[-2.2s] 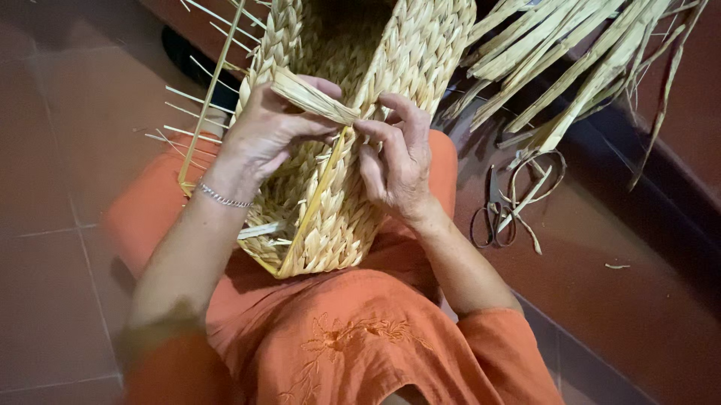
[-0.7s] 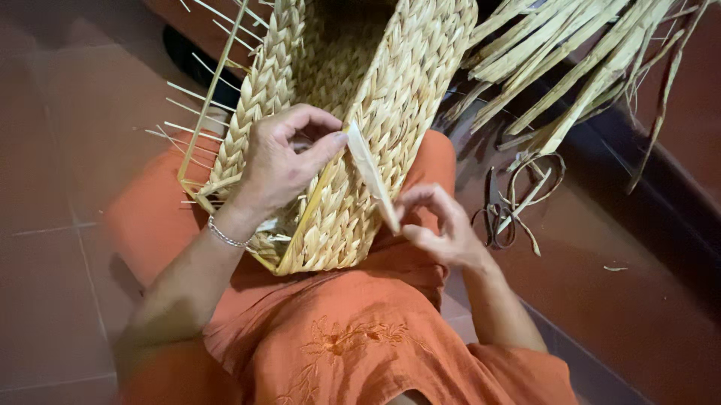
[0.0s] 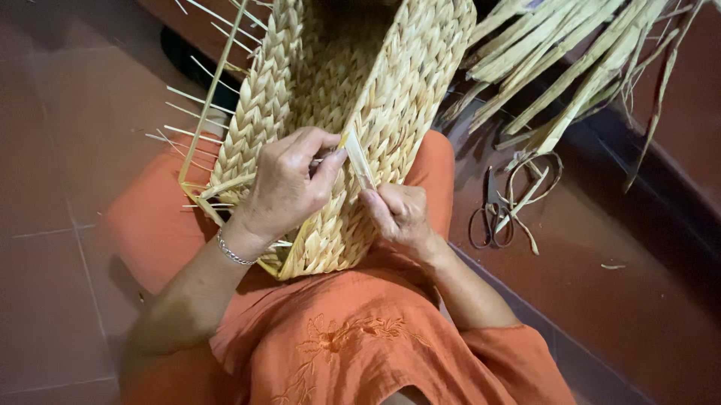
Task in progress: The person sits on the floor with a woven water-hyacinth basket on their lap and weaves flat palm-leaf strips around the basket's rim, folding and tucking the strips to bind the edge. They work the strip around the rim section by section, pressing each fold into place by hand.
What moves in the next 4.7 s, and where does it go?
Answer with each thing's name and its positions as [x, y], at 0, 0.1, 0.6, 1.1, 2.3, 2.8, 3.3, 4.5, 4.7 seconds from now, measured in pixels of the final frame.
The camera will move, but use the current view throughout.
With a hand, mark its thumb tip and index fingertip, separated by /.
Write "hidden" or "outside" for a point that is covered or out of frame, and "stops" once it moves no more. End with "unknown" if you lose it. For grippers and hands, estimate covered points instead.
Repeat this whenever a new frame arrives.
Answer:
flat palm-leaf strip: [360, 163] [362, 156] [259, 108] [291, 112] [318, 123] [323, 119] [350, 135] [354, 171] [353, 170]
left hand: [340, 151]/[336, 143] [341, 148]/[335, 122] [311, 121]/[325, 111] [274, 98]/[237, 55] [333, 145]/[328, 125] [334, 138]/[343, 112] [327, 128]/[332, 111] [333, 162]/[330, 120] [333, 157]/[334, 121]
right hand: [365, 191]/[386, 211] [370, 190]/[390, 210] [370, 157]/[370, 138] [363, 161]/[353, 146] [375, 164]/[358, 143] [352, 154]/[362, 142] [386, 168]/[394, 171] [364, 197]/[382, 216] [357, 199]/[376, 221]

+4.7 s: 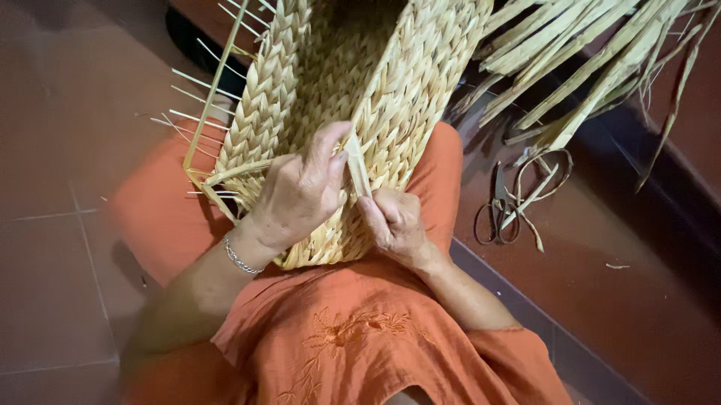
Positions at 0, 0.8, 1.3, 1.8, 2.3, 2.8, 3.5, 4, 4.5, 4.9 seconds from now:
flat palm-leaf strip: [358, 169] [277, 107] [300, 122] [321, 130] [325, 129] [330, 128] [331, 132] [367, 172] [356, 162] [354, 175]
left hand: [339, 156]/[341, 121] [310, 114]/[326, 133] [283, 112]/[254, 70] [284, 135]/[292, 123] [330, 151]/[325, 127] [339, 151]/[346, 136] [335, 150]/[333, 125] [337, 164]/[344, 135] [336, 166]/[325, 120] [325, 167]/[328, 146]
right hand: [362, 198]/[380, 220] [360, 134]/[355, 110] [350, 124]/[355, 118] [360, 155]/[361, 102] [358, 153]/[363, 101] [359, 158]/[370, 103] [354, 162]/[363, 159] [404, 189]/[412, 195] [371, 186]/[382, 196] [364, 206]/[384, 221]

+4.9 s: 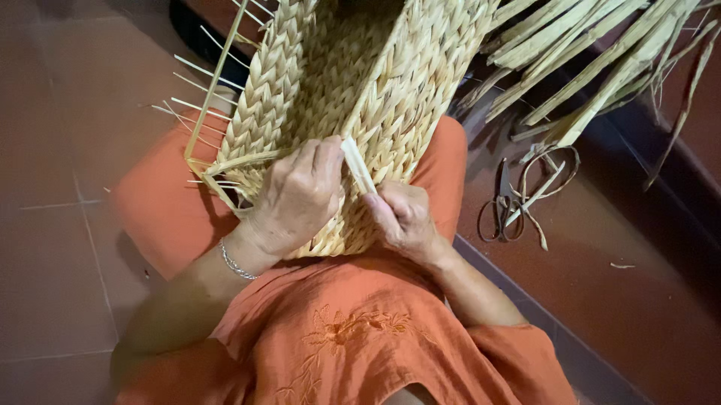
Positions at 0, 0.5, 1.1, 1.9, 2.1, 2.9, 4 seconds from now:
flat palm-leaf strip: [358, 166] [369, 170] [344, 185] [304, 117] [326, 126] [330, 131] [348, 146]
left hand: [329, 158]/[333, 137] [348, 169]/[339, 134] [345, 169]/[337, 140] [285, 120]/[219, 56] [301, 129]/[316, 100] [329, 139]/[328, 116] [330, 160]/[340, 129]
right hand: [367, 197]/[387, 212] [383, 207]/[393, 220] [361, 127]/[351, 104] [351, 127]/[350, 113] [356, 141]/[346, 107] [356, 153]/[353, 109] [368, 167]/[375, 169]

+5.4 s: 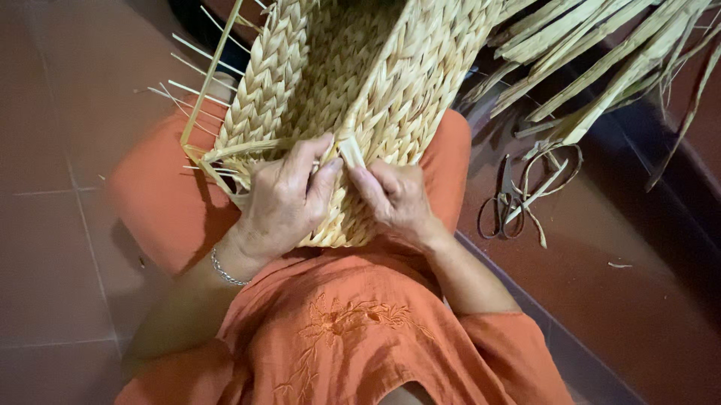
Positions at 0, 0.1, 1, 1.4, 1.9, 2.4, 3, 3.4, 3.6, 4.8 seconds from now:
flat palm-leaf strip: [350, 152] [350, 155] [366, 151] [362, 146] [365, 161] [356, 171] [312, 120] [335, 129] stops
left hand: [335, 163]/[328, 140] [336, 163]/[329, 144] [328, 169]/[320, 143] [329, 159]/[333, 151] [338, 164]/[340, 155] [348, 175]/[347, 132] [310, 126]/[285, 78] [319, 144]/[320, 115] [321, 136]/[317, 116] [286, 124]/[301, 102]
right hand: [358, 171]/[376, 191] [357, 176]/[374, 196] [381, 173]/[378, 174] [386, 168]/[381, 175] [381, 191]/[379, 197] [344, 199]/[363, 198] [353, 117]/[346, 103] [359, 146]/[359, 91] [369, 127]/[356, 102] [361, 143]/[346, 99]

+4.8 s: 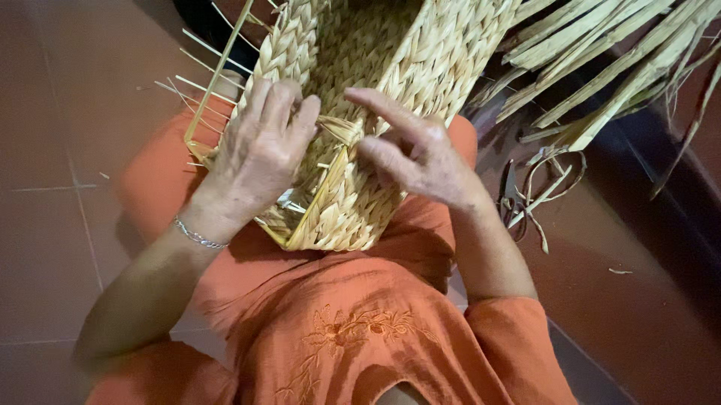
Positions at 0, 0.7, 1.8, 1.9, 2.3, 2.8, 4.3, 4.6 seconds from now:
flat palm-leaf strip: [338, 129] [340, 132] [346, 136] [355, 154] [359, 165] [352, 157] [342, 140] [341, 140]
left hand: [291, 120]/[307, 98] [324, 142]/[332, 122] [329, 145]/[333, 120] [341, 150]/[340, 121] [344, 146]/[343, 132] [336, 162]/[335, 135] [331, 128]/[338, 116] [318, 147]/[335, 125]
right hand: [367, 141]/[353, 96] [353, 161]/[358, 98] [362, 156]/[371, 155] [371, 162]/[378, 165] [386, 178]/[388, 180] [356, 169]/[366, 190] [371, 161]/[362, 145] [377, 165]/[353, 145]

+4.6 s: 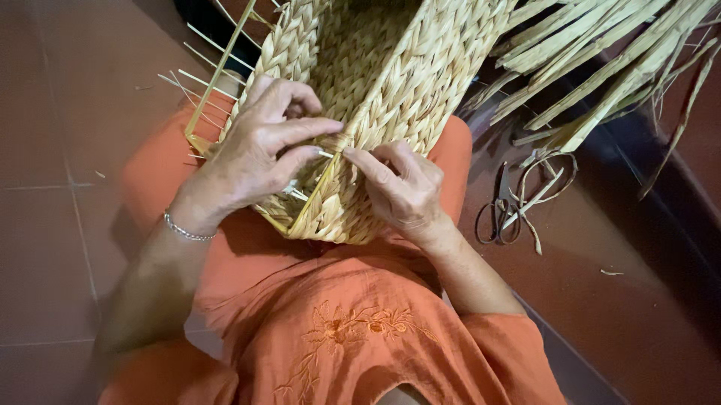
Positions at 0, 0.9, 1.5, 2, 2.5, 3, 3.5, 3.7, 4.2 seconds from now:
flat palm-leaf strip: [340, 142] [340, 142] [344, 143] [350, 159] [347, 154] [344, 176] [325, 167] stops
left hand: [317, 149]/[334, 128] [331, 146]/[339, 130] [331, 152]/[340, 144] [335, 174]/[339, 151] [347, 163]/[337, 150] [345, 157]/[334, 156] [350, 126]/[338, 136] [351, 119]/[327, 141] [361, 90]/[358, 92]
right hand: [374, 166]/[351, 147] [367, 170]/[351, 152] [346, 164]/[362, 148] [360, 174]/[367, 171] [349, 170]/[357, 178] [340, 187]/[346, 196] [372, 169]/[409, 130] [359, 176]/[415, 113] [372, 153]/[420, 87]

